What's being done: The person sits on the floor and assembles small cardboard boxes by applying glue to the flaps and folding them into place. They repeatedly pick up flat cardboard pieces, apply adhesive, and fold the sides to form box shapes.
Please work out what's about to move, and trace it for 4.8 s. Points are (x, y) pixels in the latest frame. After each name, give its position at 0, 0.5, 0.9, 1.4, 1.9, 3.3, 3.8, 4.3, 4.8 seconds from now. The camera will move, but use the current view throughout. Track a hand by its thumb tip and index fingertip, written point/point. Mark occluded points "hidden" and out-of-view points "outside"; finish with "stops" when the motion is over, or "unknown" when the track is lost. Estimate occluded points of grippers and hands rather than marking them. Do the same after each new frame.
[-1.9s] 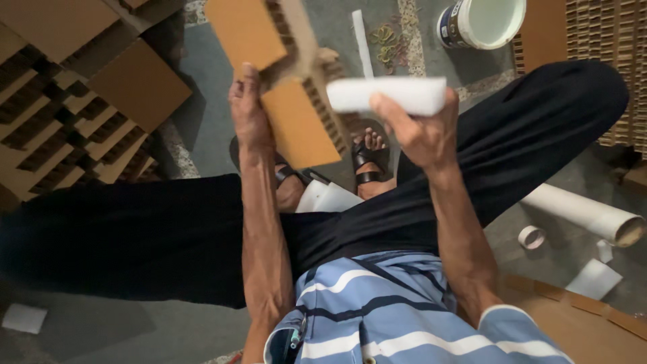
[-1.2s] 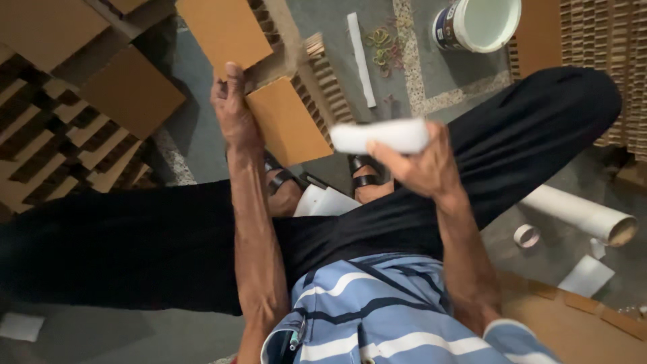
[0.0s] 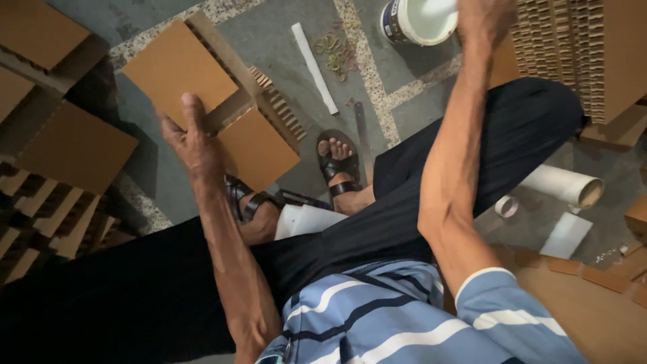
honeycomb cardboard folding piece: (220, 106) (233, 116) (235, 122) (238, 121) (239, 124) (244, 126) (243, 124) (227, 115) (217, 116)
white foam glue applicator: (443, 6) (347, 63) (272, 22) (318, 86) (325, 96) (320, 69) (300, 50) (354, 121) (336, 140)
left hand: (187, 98)/(177, 82) (204, 103)/(180, 82) (212, 112)/(183, 86) (217, 110)/(197, 86) (216, 113)/(196, 88) (219, 115)/(198, 85) (219, 111)/(198, 82) (182, 113)/(179, 91) (174, 118)/(171, 94)
right hand: (458, 1)/(474, 8) (346, 67)/(353, 60) (253, 35)/(270, 31) (301, 93)/(309, 82) (313, 102)/(324, 86) (305, 79)/(310, 78) (287, 66)/(297, 56) (335, 128)/(337, 120) (324, 150)/(332, 136)

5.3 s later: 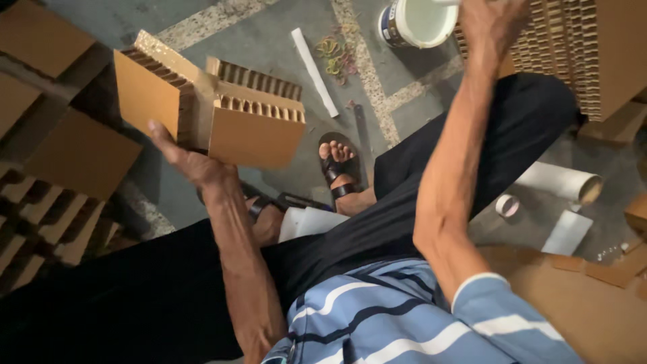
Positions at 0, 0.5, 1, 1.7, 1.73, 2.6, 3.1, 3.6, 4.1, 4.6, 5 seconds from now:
honeycomb cardboard folding piece: (207, 103) (232, 92) (225, 65) (227, 72) (228, 72) (223, 83) (223, 81) (231, 80) (229, 72) (197, 93) (202, 90)
white foam glue applicator: (449, 2) (456, 5) outside (284, 82) (282, 72) (260, 34) (274, 39) (300, 50) (329, 109) outside (452, 2)
left hand: (149, 125)/(164, 91) (183, 122)/(195, 95) (194, 106)/(200, 74) (220, 111)/(221, 91) (224, 113)/(223, 92) (218, 122)/(219, 94) (209, 122)/(211, 93) (225, 120)/(219, 95) (222, 111)/(220, 93) (203, 140)/(208, 130) (206, 142)/(185, 168)
right hand: outside (446, 6)/(460, 11) outside/(436, 10) (267, 85)/(277, 84) (262, 74)/(273, 76) (251, 51)/(269, 39) (253, 56)/(268, 48) (283, 77)/(297, 67) (318, 114)/(322, 106) outside outside/(459, 4)

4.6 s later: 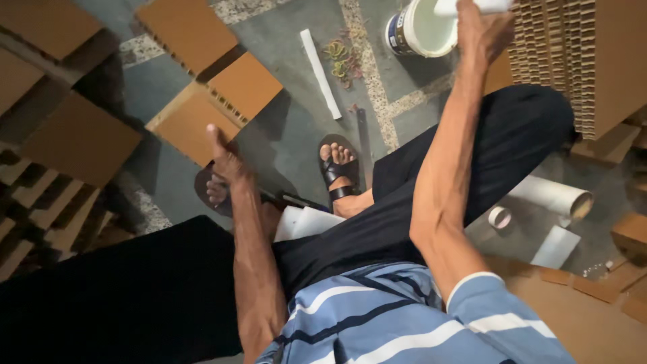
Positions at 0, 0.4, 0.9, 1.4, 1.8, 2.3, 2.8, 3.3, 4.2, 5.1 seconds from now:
honeycomb cardboard folding piece: (207, 81) (213, 78) (231, 76) (227, 80) (228, 81) (221, 90) (229, 81) (256, 88) (257, 85) (241, 82)
white foam glue applicator: (473, 6) (463, 20) (455, 28) (257, 104) (247, 93) (231, 66) (261, 103) outside (442, 14) (223, 55)
left hand: (209, 128)/(214, 119) (211, 131)/(187, 155) (230, 122)/(216, 134) (228, 114)/(219, 128) (229, 113)/(220, 128) (226, 111)/(217, 127) (226, 110)/(218, 124) (250, 123)/(232, 135) (250, 126)/(230, 139) (244, 120)/(230, 131)
right hand: outside/(473, 9) (459, 17)/(470, 22) (452, 19)/(451, 32) (252, 110)/(265, 103) (238, 96)/(248, 89) (224, 76)/(240, 66) (255, 110)/(263, 106) outside (430, 14)/(428, 26) (212, 59)/(228, 59)

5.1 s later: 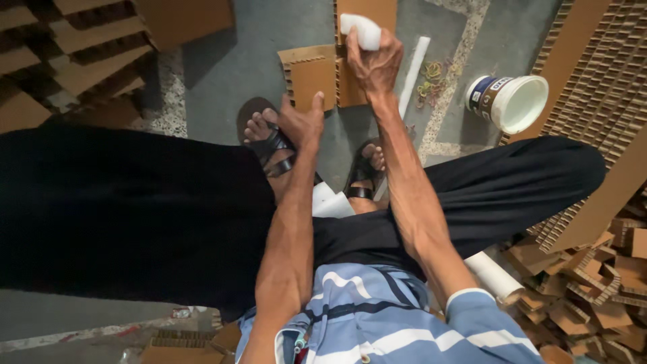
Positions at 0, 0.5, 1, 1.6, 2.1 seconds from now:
honeycomb cardboard folding piece: (339, 59) (336, 63) (334, 61) (347, 58) (353, 57)
white foam glue applicator: (361, 30) (357, 21) (353, 12) (480, 55) (543, 138)
left hand: (320, 94)/(296, 93) (319, 94)/(298, 96) (318, 93)/(298, 93) (300, 65)/(283, 43) (316, 58)/(279, 33)

